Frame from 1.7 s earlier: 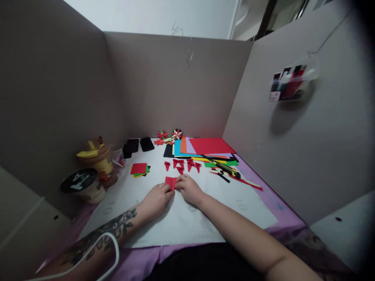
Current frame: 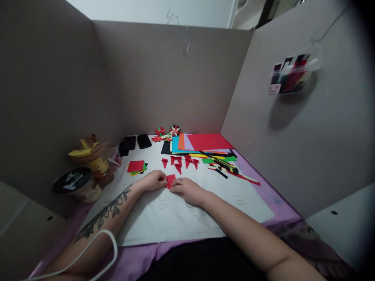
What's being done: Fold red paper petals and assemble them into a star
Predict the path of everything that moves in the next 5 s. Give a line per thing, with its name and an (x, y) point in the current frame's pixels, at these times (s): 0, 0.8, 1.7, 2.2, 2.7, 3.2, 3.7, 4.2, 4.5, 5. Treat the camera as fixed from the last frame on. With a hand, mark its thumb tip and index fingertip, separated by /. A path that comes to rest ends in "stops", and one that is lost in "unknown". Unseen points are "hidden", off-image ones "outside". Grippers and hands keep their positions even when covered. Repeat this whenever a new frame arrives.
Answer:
red paper square being folded into a petal: (171, 180) (171, 180) (171, 179) (168, 180) (168, 182) (180, 181) (179, 172) stops
left hand: (166, 183)/(166, 185) (167, 181)/(165, 185) (165, 181)/(166, 180) (160, 180)/(164, 178) (160, 181)/(164, 178) (174, 177)/(174, 175) (170, 174)/(174, 167) (174, 174)/(174, 172) (172, 172)/(172, 171) (173, 171)/(170, 173)
right hand: (175, 191)/(169, 193) (175, 191)/(168, 191) (172, 194)/(166, 188) (168, 194)/(165, 188) (176, 193)/(173, 190) (184, 175)/(180, 172) (188, 173)/(182, 168) (183, 171)/(181, 170) (182, 172)/(183, 171) (182, 171)/(186, 174)

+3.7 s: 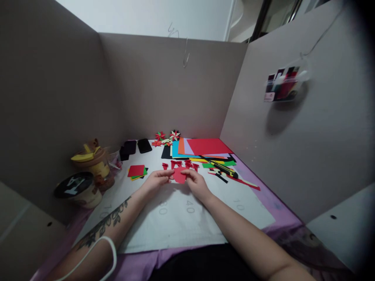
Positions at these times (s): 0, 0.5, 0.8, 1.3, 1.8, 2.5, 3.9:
red paper square being folded into a petal: (179, 176) (179, 175) (179, 173) (179, 174) (179, 174) (180, 176) (175, 186)
left hand: (171, 179)/(174, 172) (174, 179)/(175, 176) (173, 176)/(172, 176) (174, 176)/(171, 178) (173, 175)/(169, 177) (175, 178)/(174, 174) (174, 177)/(174, 180)
right hand: (188, 177)/(182, 172) (184, 176)/(181, 175) (183, 177)/(184, 176) (182, 176)/(187, 178) (183, 176)/(187, 174) (184, 175)/(184, 178) (179, 182)/(179, 186)

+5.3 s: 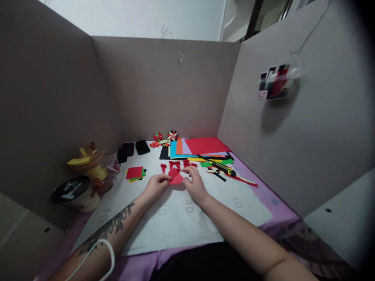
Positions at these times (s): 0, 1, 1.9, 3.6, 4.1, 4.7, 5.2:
red paper square being folded into a petal: (176, 178) (175, 187) (174, 186) stops
left hand: (169, 183)/(172, 181) (169, 194)/(177, 197) (168, 195)/(179, 193) (169, 203)/(174, 200) (170, 206)/(174, 204) (170, 204)/(174, 201) (162, 191)/(165, 193)
right hand: (187, 179)/(181, 172) (180, 189)/(179, 191) (178, 185)/(179, 187) (180, 182)/(180, 184) (184, 184)/(176, 185) (184, 186)/(175, 185) (183, 188)/(174, 189)

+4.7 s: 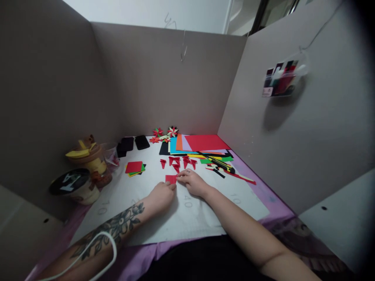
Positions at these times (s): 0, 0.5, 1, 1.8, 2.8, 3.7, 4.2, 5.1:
left hand: (169, 198)/(173, 196) (161, 186)/(164, 188) (170, 182)/(174, 180) (172, 180)/(170, 183) (171, 180)/(169, 182) (168, 176)/(165, 173) (163, 171)/(165, 172) (173, 176)/(171, 169)
right hand: (183, 181)/(174, 180) (182, 184)/(173, 184) (183, 185)/(173, 186) (178, 189)/(172, 192) (179, 189)/(173, 191) (179, 192)/(171, 192) (178, 191)/(165, 184) (178, 176)/(180, 181)

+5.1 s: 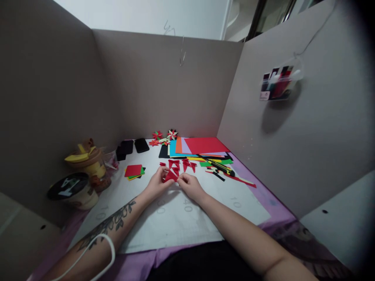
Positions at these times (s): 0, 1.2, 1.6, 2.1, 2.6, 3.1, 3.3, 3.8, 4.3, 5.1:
left hand: (173, 179)/(171, 173) (172, 180)/(169, 180) (173, 181)/(169, 180) (175, 181)/(174, 180) (174, 178)/(169, 176) (173, 177)/(171, 176) (173, 177)/(172, 176) (175, 182)/(173, 173) (175, 183)/(175, 174) (177, 181)/(175, 176)
right hand: (178, 180)/(180, 185) (180, 181)/(179, 182) (178, 180)/(181, 180) (178, 181)/(181, 178) (181, 179)/(180, 178) (179, 181)/(176, 179) (179, 181)/(176, 178) (181, 180)/(177, 179) (180, 180)/(177, 180) (179, 180)/(181, 180)

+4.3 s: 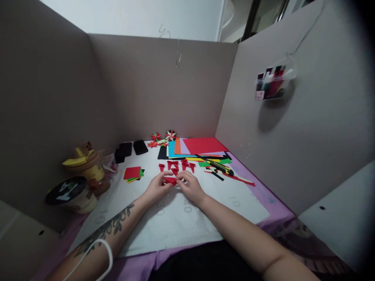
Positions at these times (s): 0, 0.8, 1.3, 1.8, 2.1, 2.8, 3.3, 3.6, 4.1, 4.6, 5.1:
red paper square being folded into a petal: (171, 180) (169, 181) (171, 180) (182, 176) stops
right hand: (179, 181)/(176, 181) (178, 182)/(179, 181) (177, 183)/(175, 179) (179, 179)/(179, 176) (178, 179)/(178, 175) (175, 181)/(178, 173) (178, 178)/(182, 172) (180, 176)/(183, 171) stops

